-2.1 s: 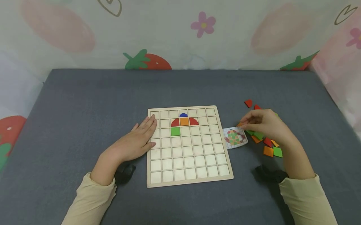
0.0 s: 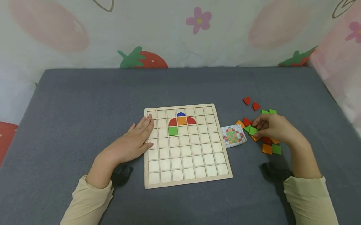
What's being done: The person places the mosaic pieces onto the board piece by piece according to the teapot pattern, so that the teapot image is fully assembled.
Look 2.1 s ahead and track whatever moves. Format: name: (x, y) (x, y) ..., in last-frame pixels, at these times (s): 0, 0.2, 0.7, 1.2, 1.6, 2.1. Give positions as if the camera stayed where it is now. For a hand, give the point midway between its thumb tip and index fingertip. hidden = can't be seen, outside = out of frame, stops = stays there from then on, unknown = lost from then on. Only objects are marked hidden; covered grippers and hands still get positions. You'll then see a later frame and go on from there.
green square tile: (253, 131) (253, 131) (253, 131) (254, 126) (240, 118) (218, 118)
right hand: (247, 131) (246, 131) (245, 131) (245, 127) (233, 121) (215, 120)

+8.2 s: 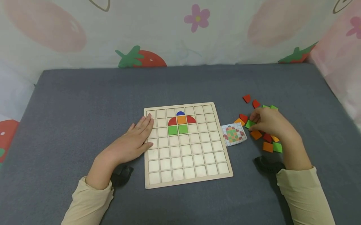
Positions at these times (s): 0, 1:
green square tile: (250, 124) (241, 114)
right hand: (243, 125) (237, 116)

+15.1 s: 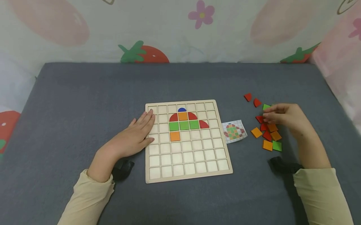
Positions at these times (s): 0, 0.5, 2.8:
green square tile: hidden (268, 115) (226, 112)
right hand: (256, 114) (263, 114) (222, 113)

